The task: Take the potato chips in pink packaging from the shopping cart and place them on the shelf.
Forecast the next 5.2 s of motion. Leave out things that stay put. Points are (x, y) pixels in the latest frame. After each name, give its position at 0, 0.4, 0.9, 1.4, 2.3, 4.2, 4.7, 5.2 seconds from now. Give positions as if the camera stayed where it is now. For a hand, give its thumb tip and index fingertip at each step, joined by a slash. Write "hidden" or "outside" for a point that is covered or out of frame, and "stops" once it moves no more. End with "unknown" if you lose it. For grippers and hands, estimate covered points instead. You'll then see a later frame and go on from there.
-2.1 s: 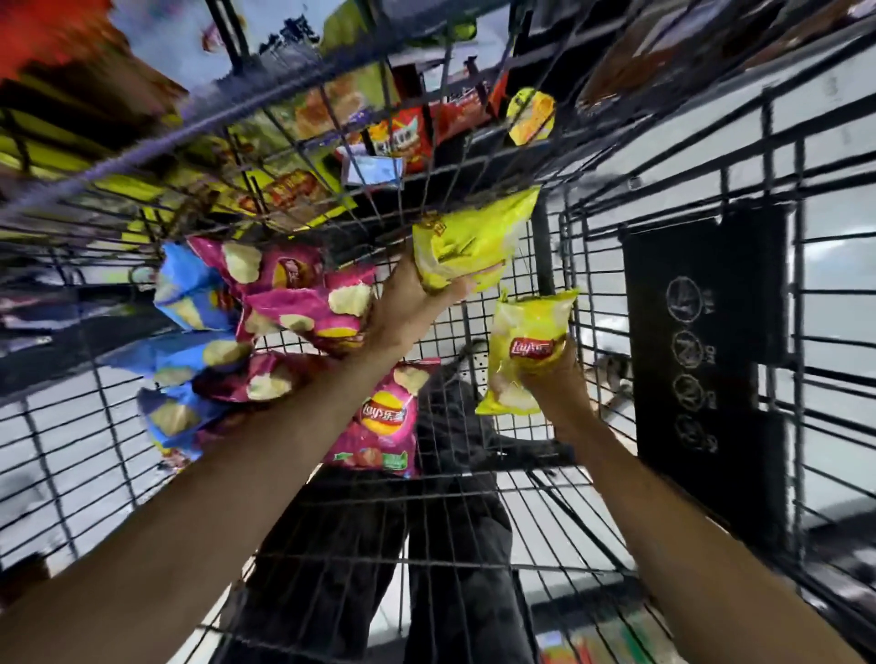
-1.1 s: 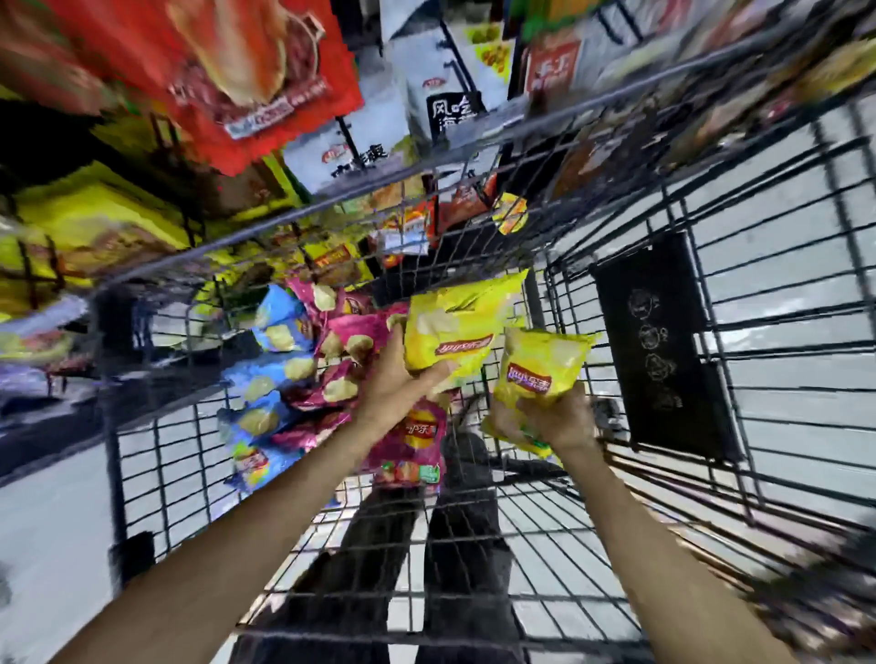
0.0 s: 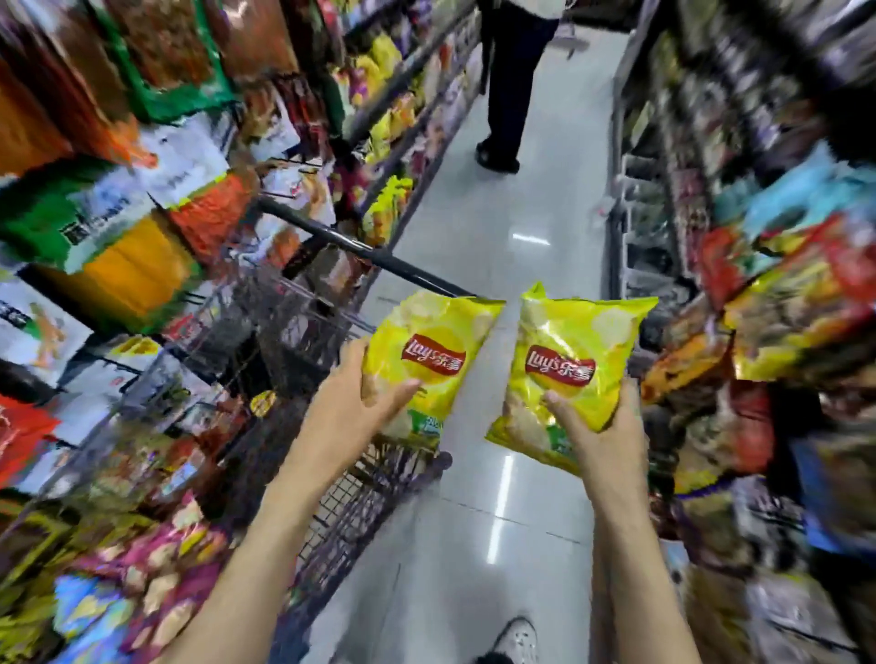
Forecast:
yellow Lay's chip bag: (426, 366) (645, 312) (644, 200) (627, 78) outside outside outside outside
yellow Lay's chip bag: (564, 375) (776, 349) (729, 240) (694, 117) outside outside outside outside
left hand: (419, 381)/(389, 353) (657, 317)/(616, 301) (662, 190)/(622, 194) (636, 68)/(618, 67) outside outside unknown
right hand: (550, 396)/(585, 374) (796, 356)/(835, 339) (744, 227)/(769, 219) (702, 100)/(720, 93) outside outside outside outside

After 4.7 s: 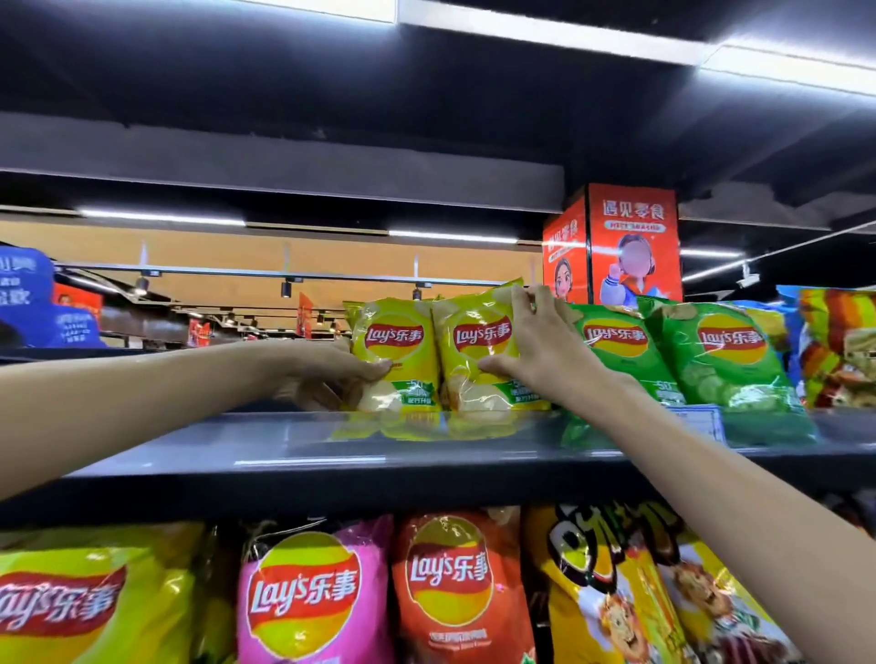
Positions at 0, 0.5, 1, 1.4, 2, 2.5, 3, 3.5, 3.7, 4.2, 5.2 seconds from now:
yellow Lay's chip bag: (387, 343) (403, 360) (403, 360) hidden hidden hidden hidden hidden hidden hidden hidden
yellow Lay's chip bag: (485, 349) (502, 349) (567, 354) hidden hidden hidden hidden hidden hidden hidden hidden
right hand: (474, 358)/(512, 288) (479, 349)/(485, 308) (242, 506)/(234, 453) unknown

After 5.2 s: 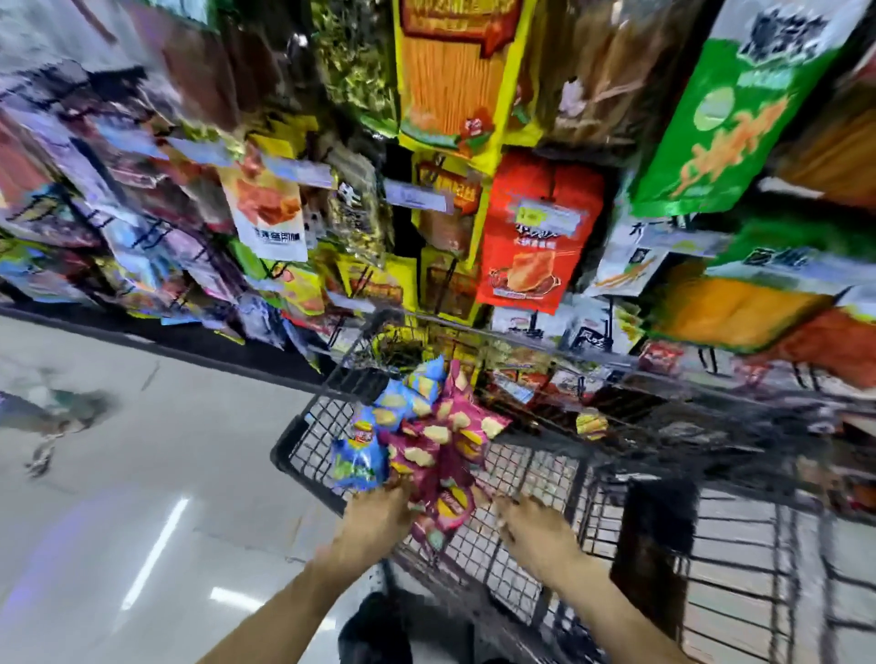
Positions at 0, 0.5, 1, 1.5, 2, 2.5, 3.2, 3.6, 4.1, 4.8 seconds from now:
pink Lay's chip bag: (415, 459) (415, 459) (415, 459) (427, 456) (419, 413) (391, 413) (401, 420) (449, 414) (637, 639) hidden
pink Lay's chip bag: (430, 433) (430, 433) (430, 433) (430, 433) (451, 441) (445, 442) (482, 450) (527, 514) outside hidden
left hand: (412, 506)/(410, 491) (398, 479)/(391, 475) (415, 492)/(399, 465) (446, 476)/(397, 459) (429, 430)/(399, 398) (412, 415)/(366, 388) (406, 446)/(389, 415) (448, 454)/(440, 389) outside/(634, 538) unknown
right hand: (508, 517)/(492, 485) (456, 510)/(461, 495) (454, 486)/(462, 454) (464, 475)/(474, 452) (437, 457)/(456, 431) (429, 454)/(460, 436) (468, 471)/(501, 456) (494, 523)/(541, 518) outside unknown

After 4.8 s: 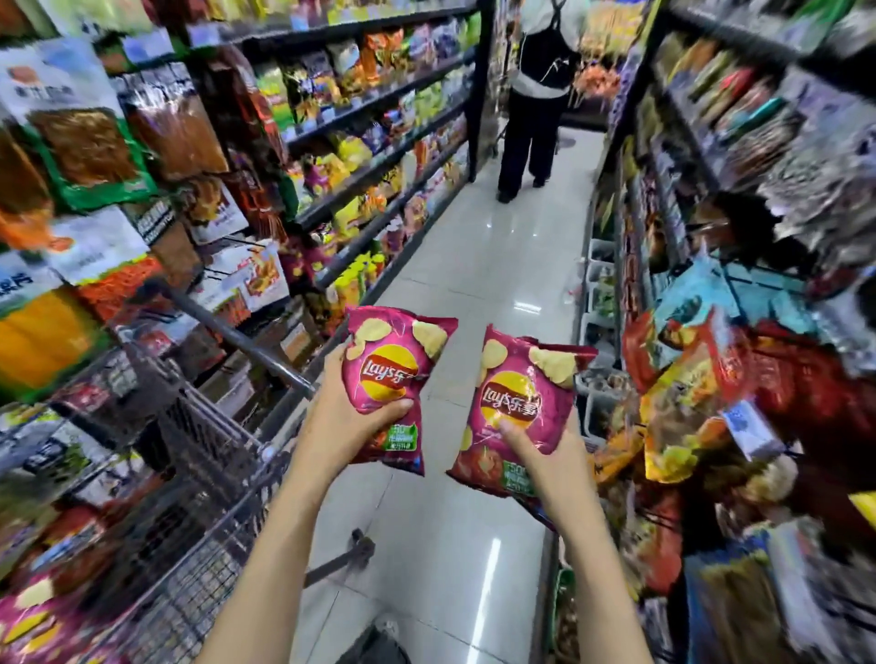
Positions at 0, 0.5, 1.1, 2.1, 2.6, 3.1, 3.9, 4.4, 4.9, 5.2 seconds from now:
pink Lay's chip bag: (390, 383) (467, 224) (448, 135) outside outside outside outside outside stops
pink Lay's chip bag: (517, 413) (549, 261) (497, 162) outside outside outside outside outside outside outside
left hand: (415, 404)/(361, 343) (485, 228)/(443, 193) (464, 136)/(428, 116) outside outside outside outside outside outside outside
right hand: (497, 421)/(535, 387) (535, 259)/(561, 245) (490, 159)/(505, 149) outside outside outside outside outside outside outside

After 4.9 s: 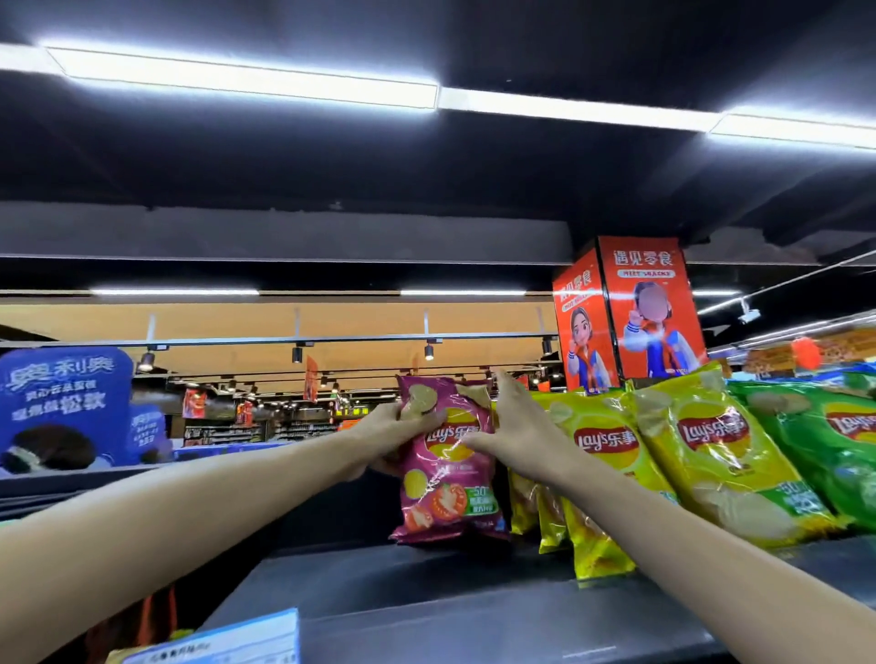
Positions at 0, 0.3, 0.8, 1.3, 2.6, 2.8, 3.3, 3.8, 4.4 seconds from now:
pink Lay's chip bag: (450, 459) (471, 479) (450, 490) (450, 490) hidden hidden hidden hidden hidden
left hand: (449, 416)/(437, 423) (466, 442)/(450, 451) (392, 454)/(381, 435) (342, 494)/(341, 466) unknown
right hand: (454, 439)/(491, 368) (479, 485)/(465, 427) (458, 489)/(465, 433) (431, 607)/(435, 514) unknown

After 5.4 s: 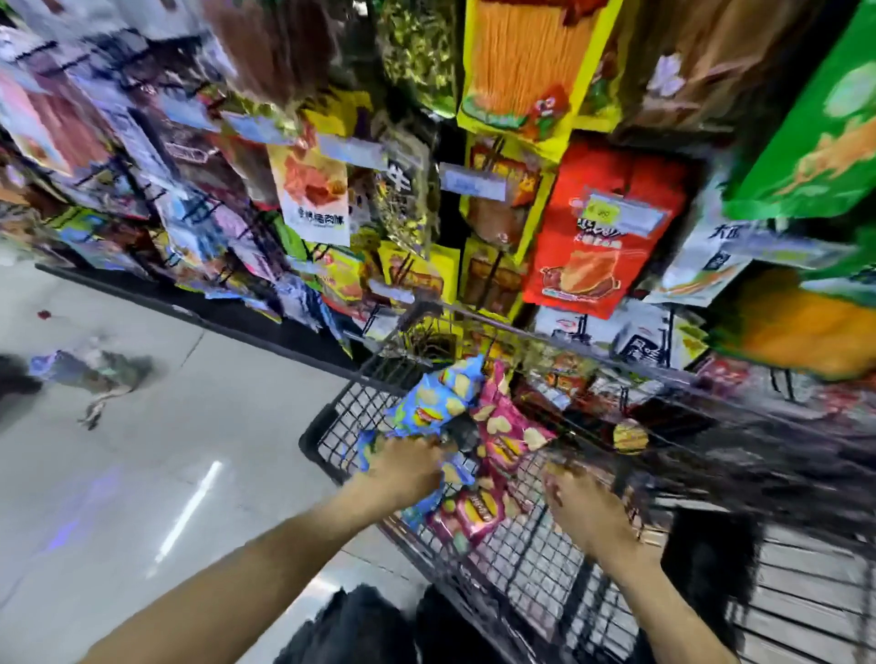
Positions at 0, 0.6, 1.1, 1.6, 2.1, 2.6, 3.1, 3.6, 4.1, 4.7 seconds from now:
pink Lay's chip bag: (474, 509) (474, 509) (482, 516) (489, 527) (492, 529) (500, 535) (541, 515) outside hidden hidden
pink Lay's chip bag: (509, 435) (509, 435) (509, 435) (516, 439) (514, 442) (593, 479) (700, 585) outside hidden hidden
right hand: (547, 482)/(545, 474) (534, 530)/(535, 515) (535, 535)/(537, 521) (502, 466)/(525, 449) (496, 461)/(515, 450) (573, 495)/(602, 487) (631, 578)/(692, 585) outside unknown

